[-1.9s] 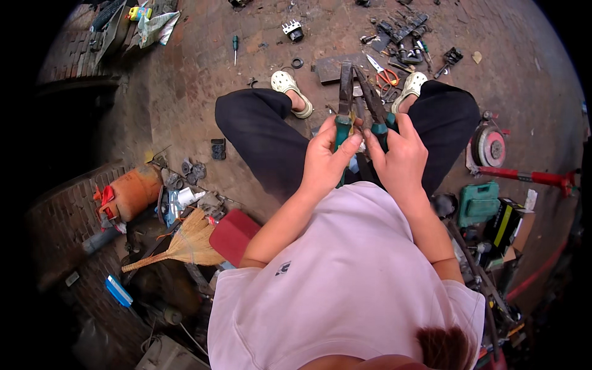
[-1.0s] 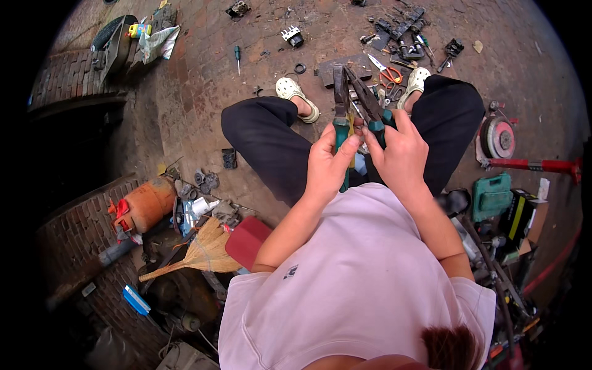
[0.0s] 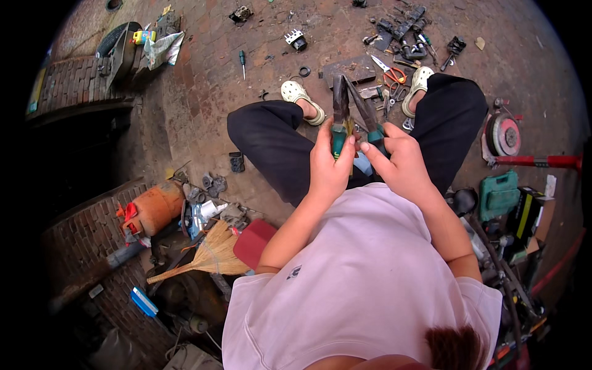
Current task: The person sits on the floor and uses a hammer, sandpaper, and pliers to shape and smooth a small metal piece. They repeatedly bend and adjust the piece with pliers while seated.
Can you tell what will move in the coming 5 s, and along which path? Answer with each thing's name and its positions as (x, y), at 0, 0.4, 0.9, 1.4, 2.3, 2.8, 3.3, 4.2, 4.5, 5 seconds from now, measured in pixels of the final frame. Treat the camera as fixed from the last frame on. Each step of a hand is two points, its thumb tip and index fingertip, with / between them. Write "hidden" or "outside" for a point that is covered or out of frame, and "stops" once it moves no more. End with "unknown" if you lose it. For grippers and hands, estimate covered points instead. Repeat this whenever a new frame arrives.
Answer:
green and yellow combination pliers: (340, 123) (337, 125) (324, 130) (305, 137) (322, 152) (327, 137) (314, 145) (314, 151) (313, 153) (335, 161)
green-handled long-nose pliers: (373, 129) (378, 137) (386, 135) (391, 158) (386, 168) (397, 158) (385, 157) (375, 161) (371, 154) (386, 97)
small metal piece: (343, 76) (345, 77) (347, 83) (345, 101) (336, 89) (331, 82) (314, 88) (316, 96) (318, 98) (351, 112)
left hand: (350, 138)/(343, 122) (344, 138)/(342, 124) (332, 143)/(320, 116) (304, 146)/(305, 110) (318, 159)/(329, 120) (331, 156)/(342, 133) (312, 164)/(333, 140) (306, 160)/(331, 147) (304, 163)/(334, 151) (333, 174)/(343, 172)
right hand: (363, 148)/(376, 154) (375, 147)/(380, 173) (379, 154)/(393, 157) (392, 170)/(415, 203) (403, 187)/(406, 213) (405, 189)/(410, 198) (387, 181)/(392, 170) (381, 188)/(391, 180) (373, 184)/(376, 182) (357, 125)/(359, 109)

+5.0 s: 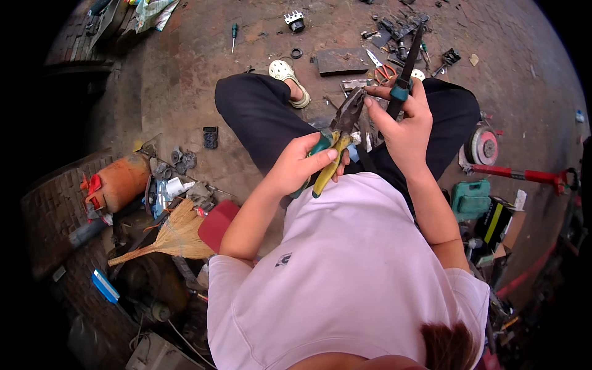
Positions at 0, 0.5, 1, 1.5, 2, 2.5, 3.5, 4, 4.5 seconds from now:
green and yellow combination pliers: (338, 139) (349, 137) (344, 122) (302, 66) (359, 48) (322, 35) (325, 33) (330, 27) (336, 26)
green-handled long-nose pliers: (402, 83) (409, 88) (414, 75) (409, 76) hidden hidden (340, 31) (340, 31) hidden
hammer: (362, 116) (362, 116) (362, 116) (362, 116) (362, 116) (362, 116) (352, 60) (345, 34) (345, 34)
small metal piece: (364, 91) (382, 93) (384, 86) hidden hidden hidden hidden hidden hidden
long curved metal engine part: (375, 100) (375, 100) (375, 100) (375, 100) (375, 100) (374, 122) (382, 91) stops
left hand: (335, 151)/(343, 151) (352, 149)/(350, 156) (346, 126)/(353, 138) (308, 57)/(316, 55) (369, 26)/(375, 31) (315, 5)/(318, 8) (322, 7)/(327, 12) outside/(331, 3) outside/(333, 0)
right hand: (369, 104)/(373, 90) (384, 102)/(387, 94) (390, 90)/(390, 88) (396, 85)/(395, 93) (370, 57)/(366, 43) (368, 119)/(371, 119) (360, 129)/(364, 133) (383, 153)/(386, 155) (379, 136)/(387, 139)

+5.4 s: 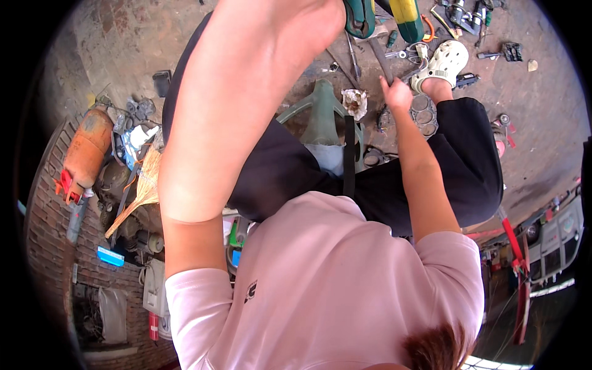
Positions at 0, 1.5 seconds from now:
hammer: (379, 54) (370, 64)
right hand: (379, 77)/(391, 86) (353, 55)/(360, 55)

